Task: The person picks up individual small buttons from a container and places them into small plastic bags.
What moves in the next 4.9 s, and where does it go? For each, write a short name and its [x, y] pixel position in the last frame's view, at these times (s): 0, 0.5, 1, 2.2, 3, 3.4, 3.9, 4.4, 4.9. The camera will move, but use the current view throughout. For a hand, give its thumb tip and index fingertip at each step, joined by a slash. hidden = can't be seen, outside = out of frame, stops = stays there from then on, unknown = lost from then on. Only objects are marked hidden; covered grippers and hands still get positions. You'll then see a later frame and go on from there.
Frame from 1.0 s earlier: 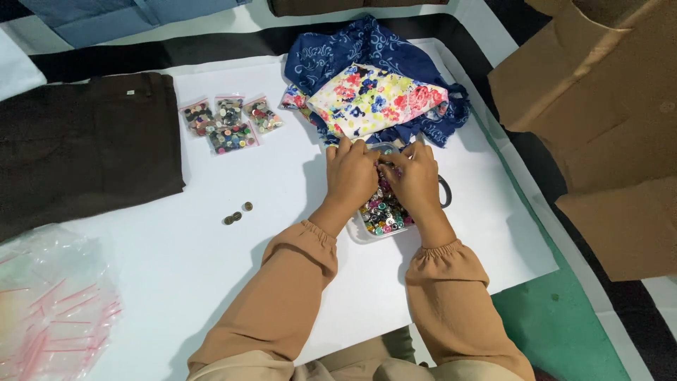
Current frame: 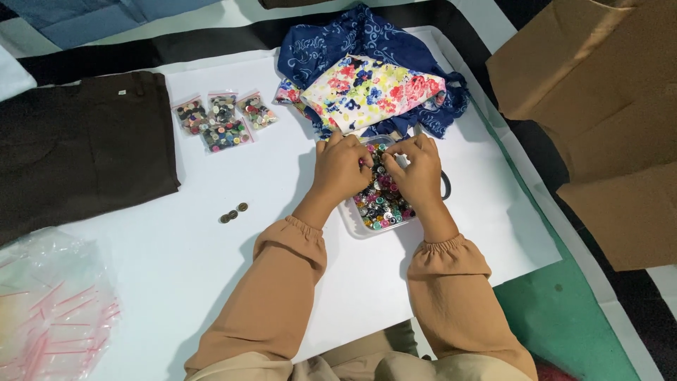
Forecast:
small dark round button: hidden hidden hidden hidden [215, 228] [215, 224] [224, 223] [232, 221] [232, 221]
small dark round button: hidden hidden hidden [374, 159] [241, 224] [239, 219] [242, 216] stops
left hand: [365, 168]/[367, 167] [360, 165]/[366, 163] [357, 187]/[360, 179] [359, 177]/[365, 171] [224, 229]/[219, 211] [214, 225]/[207, 203] [254, 222]/[260, 211] [368, 202]/[372, 193] [380, 186]/[382, 183]
right hand: [386, 155]/[389, 153] [392, 149]/[391, 147] [379, 159]/[373, 152] [379, 155]/[378, 154] [249, 221]/[248, 220] [247, 218]/[246, 216] [286, 224]/[280, 222] [408, 188]/[400, 182] [396, 192]/[390, 180]

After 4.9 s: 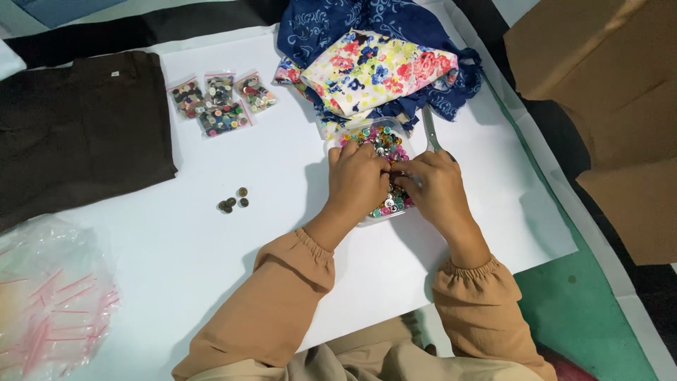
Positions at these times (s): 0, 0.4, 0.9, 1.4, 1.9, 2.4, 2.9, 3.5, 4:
small dark round button: hidden hidden hidden [328, 176] [232, 202] [224, 198] [221, 203] stops
small dark round button: hidden hidden hidden [350, 171] [243, 196] [239, 191] stops
left hand: [383, 173]/[386, 170] [383, 170]/[384, 167] [378, 169]/[380, 165] [323, 182]/[324, 178] [228, 215]/[225, 210] [218, 207]/[214, 199] [129, 264]/[119, 257] [36, 346]/[10, 337] [46, 301]/[37, 281]
right hand: [401, 180]/[394, 167] [408, 174]/[402, 168] [401, 175]/[398, 169] [352, 168]/[355, 165] [249, 197]/[249, 195] [253, 190]/[250, 188] [190, 250]/[185, 250] [78, 297]/[43, 300] [72, 279]/[30, 277]

